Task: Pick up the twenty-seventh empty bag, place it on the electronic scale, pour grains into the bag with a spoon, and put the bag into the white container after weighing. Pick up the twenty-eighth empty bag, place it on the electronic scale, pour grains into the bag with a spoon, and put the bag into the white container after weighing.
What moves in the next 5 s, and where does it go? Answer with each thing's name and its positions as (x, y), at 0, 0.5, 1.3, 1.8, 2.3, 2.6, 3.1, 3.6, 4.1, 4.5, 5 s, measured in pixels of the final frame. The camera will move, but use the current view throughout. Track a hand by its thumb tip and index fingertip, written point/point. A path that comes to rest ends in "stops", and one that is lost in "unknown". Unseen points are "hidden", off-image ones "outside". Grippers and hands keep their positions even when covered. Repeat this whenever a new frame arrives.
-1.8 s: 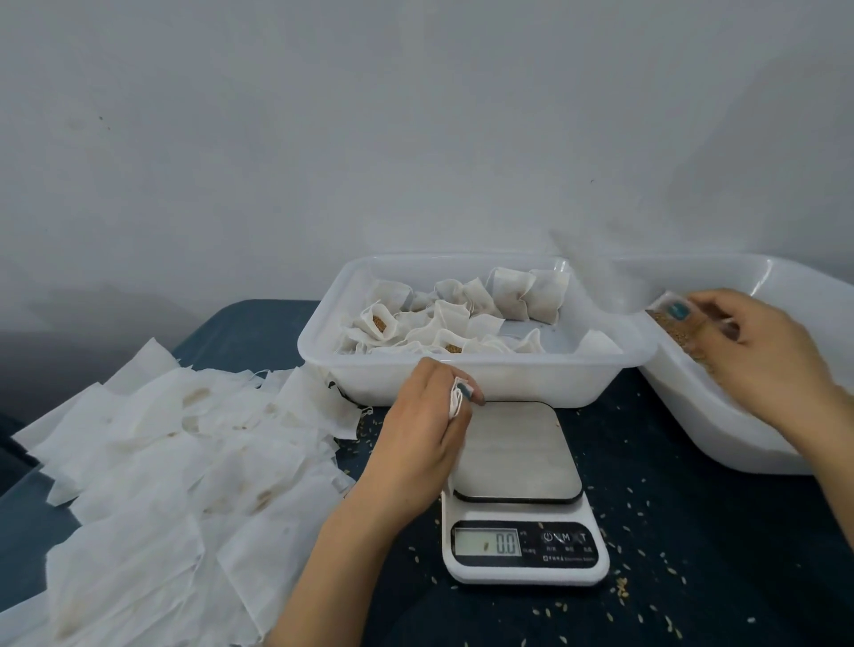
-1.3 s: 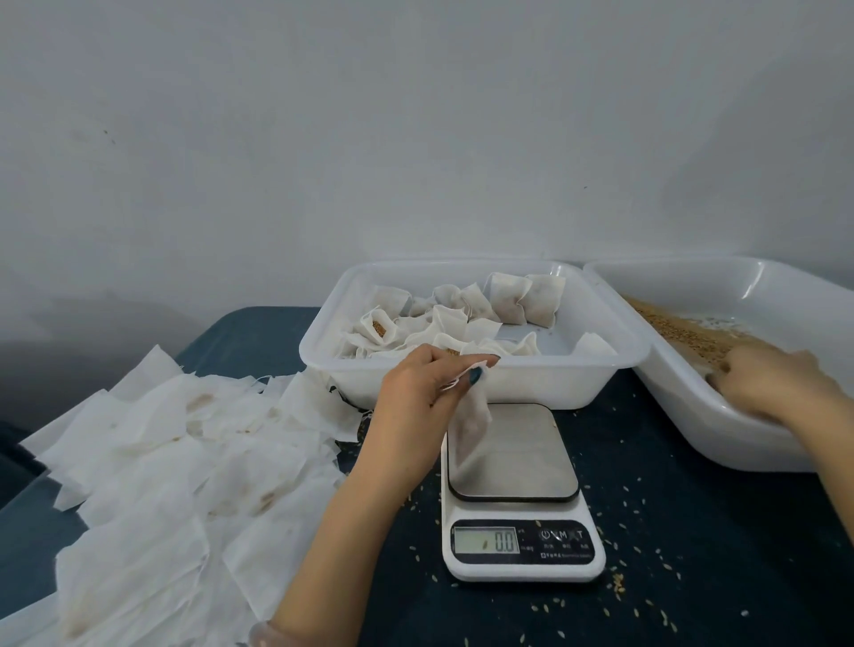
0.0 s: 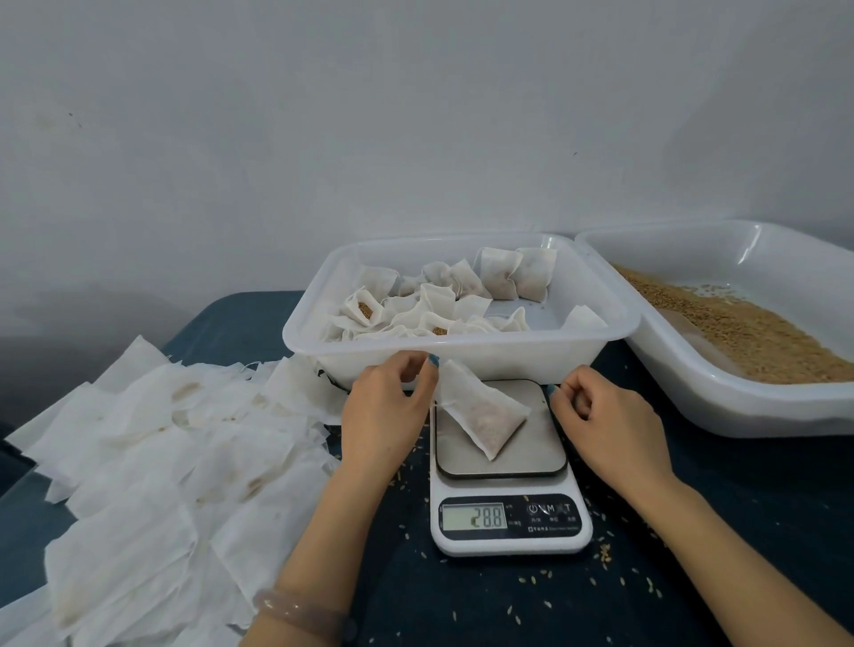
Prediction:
small white filter bag: (482, 411) (482, 411) (472, 328) (465, 322) hidden hidden hidden hidden hidden hidden hidden
small white filter bag: (306, 387) (306, 387) (306, 387) (306, 387) (306, 387) (319, 397) (351, 397) (478, 372) (509, 390) (512, 384) (515, 393)
left hand: (428, 356)/(432, 359) (433, 357)/(434, 374) (446, 285)/(460, 278) (441, 307)/(467, 312) (311, 292)/(304, 299) (314, 425)/(309, 384) (338, 395)/(354, 392) (481, 342)/(457, 377) (519, 391)/(529, 358) (495, 374)/(496, 347) (503, 388)/(519, 361)
right hand: (554, 393)/(569, 411) (557, 393)/(570, 411) (558, 388)/(572, 406) (561, 386)/(574, 404) (557, 390)/(572, 408) (555, 393)/(570, 410) (558, 388)/(574, 407) (534, 379)/(539, 385) (545, 368)/(540, 366) (555, 366)/(548, 362) (543, 376)/(538, 364)

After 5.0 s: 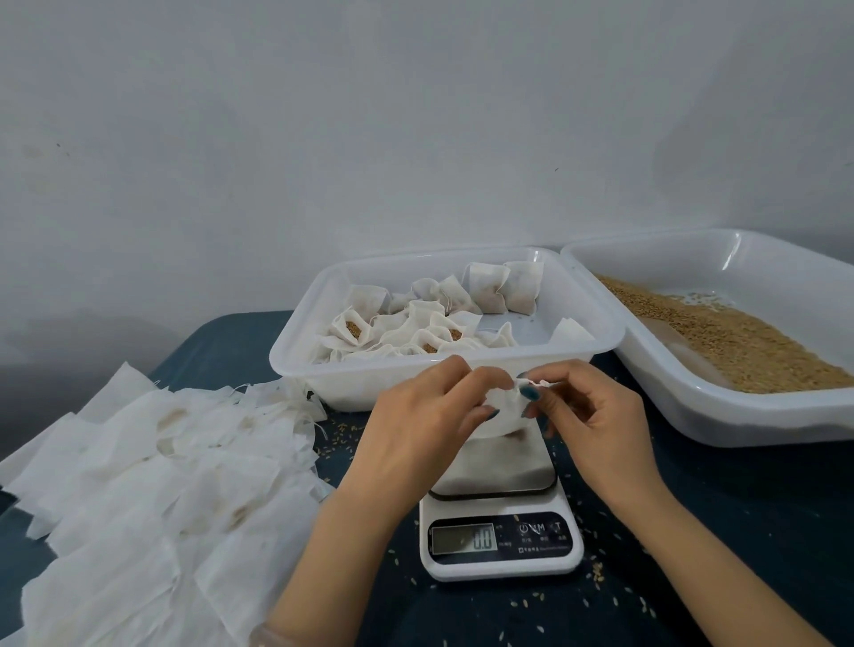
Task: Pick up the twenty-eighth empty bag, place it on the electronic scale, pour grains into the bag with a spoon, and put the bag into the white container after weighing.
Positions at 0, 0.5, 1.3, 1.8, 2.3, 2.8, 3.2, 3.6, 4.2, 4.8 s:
small white filter bag: (499, 411) (495, 414) (493, 411) (490, 413) (476, 426) (465, 430) (470, 435) (475, 432) (479, 425) (470, 409)
left hand: (489, 405)/(503, 378) (487, 399)/(490, 385) (526, 434)/(517, 373) (505, 431)/(505, 400) (511, 452)/(511, 401) (496, 439)/(496, 431) (501, 459)/(497, 442) (495, 455)/(503, 439) (487, 446)/(487, 436) (480, 429)/(475, 408)
right hand: (529, 392)/(522, 381) (518, 399)/(506, 381) (524, 385)/(516, 384) (503, 408)/(506, 411) (492, 425)/(500, 433) (470, 446)/(483, 403) (475, 442)/(500, 433) (496, 417)/(497, 425) (505, 405)/(504, 412) (567, 365)/(548, 358)

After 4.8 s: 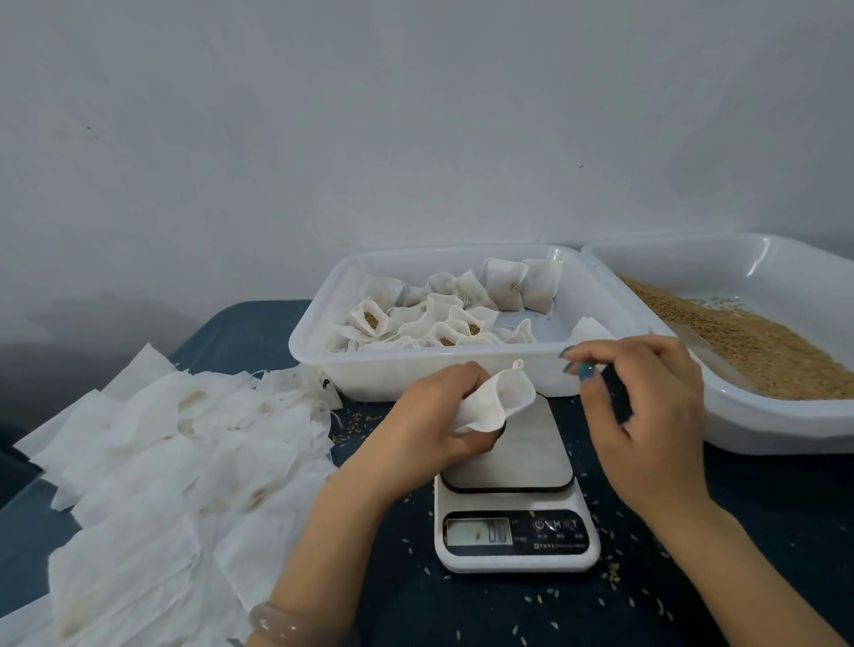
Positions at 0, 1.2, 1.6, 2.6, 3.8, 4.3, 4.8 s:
small white filter bag: (492, 403) (474, 397) (473, 394) (473, 390) (452, 396) (453, 402) (455, 405)
clear plastic scoop: (707, 355) (725, 320) (728, 350) (711, 313) (529, 359) (520, 361) (516, 359)
left hand: (499, 424)/(494, 403) (476, 416)/(476, 396) (474, 413)/(474, 393) (481, 408)/(476, 397) (474, 404)/(459, 374) (490, 407)/(468, 385) (495, 413)/(481, 387)
right hand: (592, 363)/(572, 355) (776, 331)/(810, 323) (795, 355)/(808, 359) (768, 328)/(772, 352) (617, 324)/(584, 304) (595, 304)/(550, 292) (599, 298)/(550, 289)

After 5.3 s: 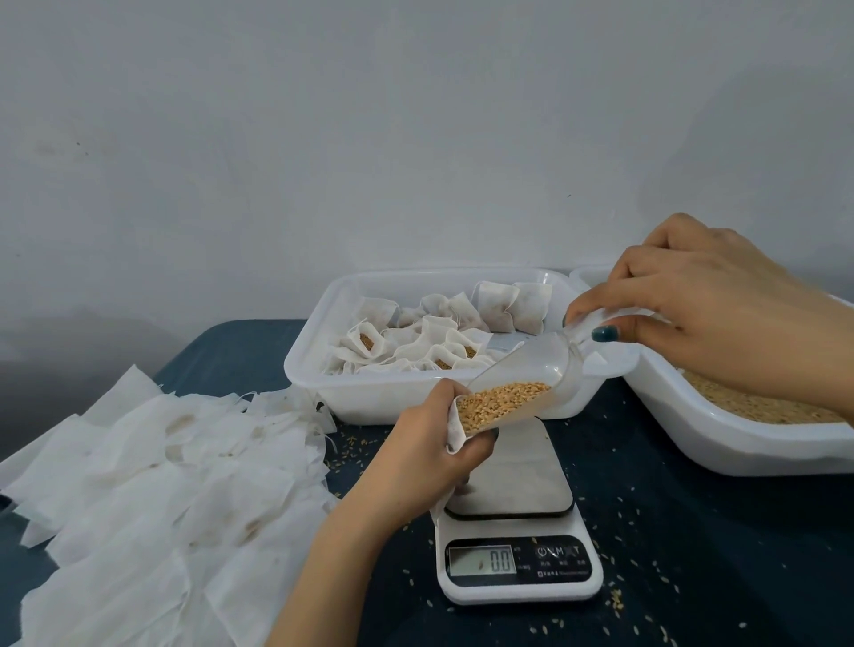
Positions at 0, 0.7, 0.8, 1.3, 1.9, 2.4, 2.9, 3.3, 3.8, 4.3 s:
small white filter bag: (454, 432) (448, 433) (448, 433) (437, 432) (423, 446) (428, 433) (482, 422) (498, 418) (481, 442) (480, 441)
clear plastic scoop: (523, 384) (525, 384) (529, 381) (519, 384) (671, 315) (688, 346) (712, 391) stops
left hand: (493, 429)/(481, 409) (487, 426)/(476, 408) (487, 421)/(475, 408) (469, 407)/(458, 408) (442, 380)/(465, 405) (438, 366)/(472, 369) (499, 370)/(522, 360) (504, 402)/(504, 398) (454, 408)/(458, 398) (436, 407)/(438, 396)
right hand: (602, 322)/(557, 312) (610, 332)/(568, 322) (613, 332)/(575, 324) (613, 380)/(578, 360) (716, 346)/(717, 356) (657, 355)/(645, 330) (487, 400)/(488, 392) (509, 393)/(514, 409) (520, 412)/(509, 412) (541, 402)/(538, 420)

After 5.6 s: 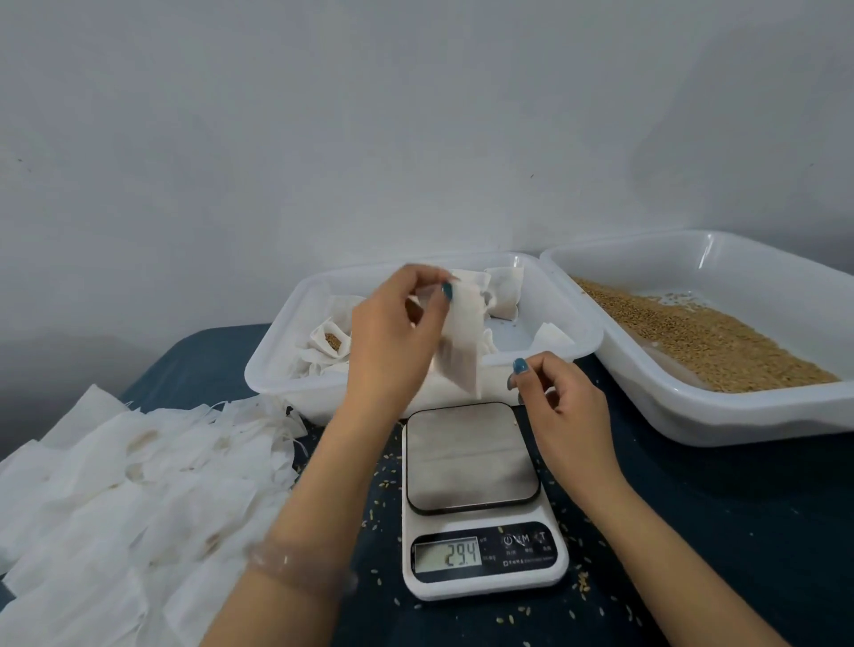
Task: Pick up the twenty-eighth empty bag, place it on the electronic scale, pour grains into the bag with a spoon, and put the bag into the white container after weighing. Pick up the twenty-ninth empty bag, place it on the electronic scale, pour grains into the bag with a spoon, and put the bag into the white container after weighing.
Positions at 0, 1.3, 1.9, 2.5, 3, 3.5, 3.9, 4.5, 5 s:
small white filter bag: hidden hidden hidden (266, 421) (280, 413) (419, 447) (423, 446) (422, 457) (440, 404)
left hand: (437, 293)/(454, 284) (294, 393)/(298, 405) (223, 432)/(235, 423) (242, 412)/(251, 419) (232, 335)/(238, 350) (389, 362)/(387, 376) (414, 373)/(410, 380) (413, 367)/(407, 381) (392, 369)/(410, 398)
right hand: (520, 366)/(513, 390) (507, 381)/(507, 404) (504, 386)/(505, 404) (505, 385)/(504, 400) (508, 382)/(506, 401) (446, 417)/(446, 393) (446, 409)/(436, 384) (431, 466)/(436, 447) (454, 402)/(470, 397)

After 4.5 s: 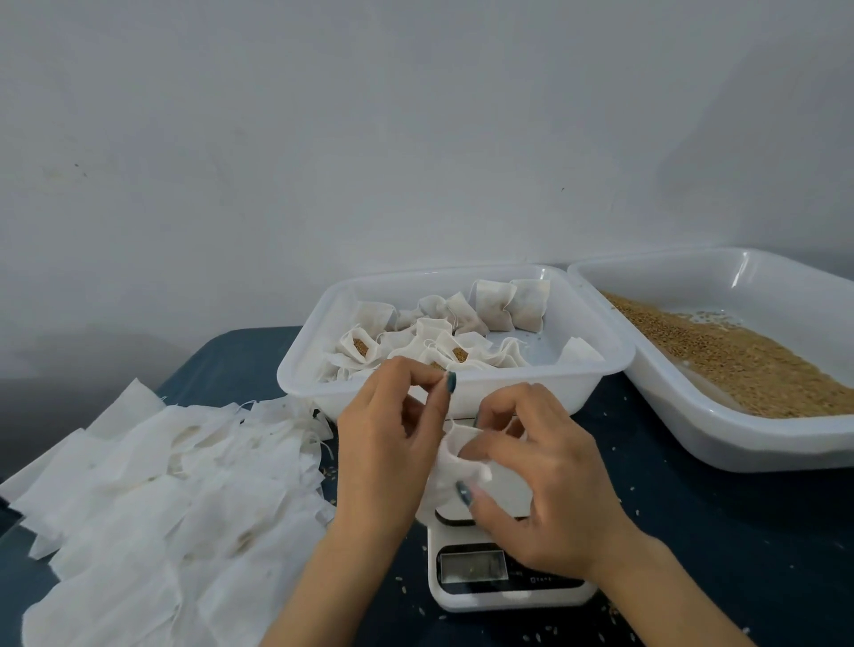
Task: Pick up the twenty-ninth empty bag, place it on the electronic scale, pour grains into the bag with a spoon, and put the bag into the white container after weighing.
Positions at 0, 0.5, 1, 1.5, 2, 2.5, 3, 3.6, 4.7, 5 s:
small white filter bag: (454, 467) (472, 415) (465, 414) (452, 417) (466, 428) (455, 438) (455, 434) (460, 438) (461, 443) (458, 433)
clear plastic scoop: (707, 386) (707, 386) (707, 386) (707, 386) (707, 386) (707, 386) (707, 386) (691, 369) (718, 368) (701, 342)
left hand: (448, 378)/(442, 391) (425, 378)/(441, 408) (410, 375)/(412, 405) (397, 373)/(395, 403) (504, 450)/(464, 367) (480, 448)/(454, 403) (467, 458)/(459, 407) (470, 461)/(464, 410) (472, 470)/(470, 416) (473, 455)/(474, 416)
right hand: (462, 476)/(466, 458) (487, 413)/(501, 410) (505, 403)/(504, 409) (502, 405)/(487, 409) (504, 451)/(480, 408) (527, 435)/(480, 419) (527, 401)/(510, 380) (703, 373)/(719, 386) (760, 371)/(760, 374) (747, 351)/(756, 344)

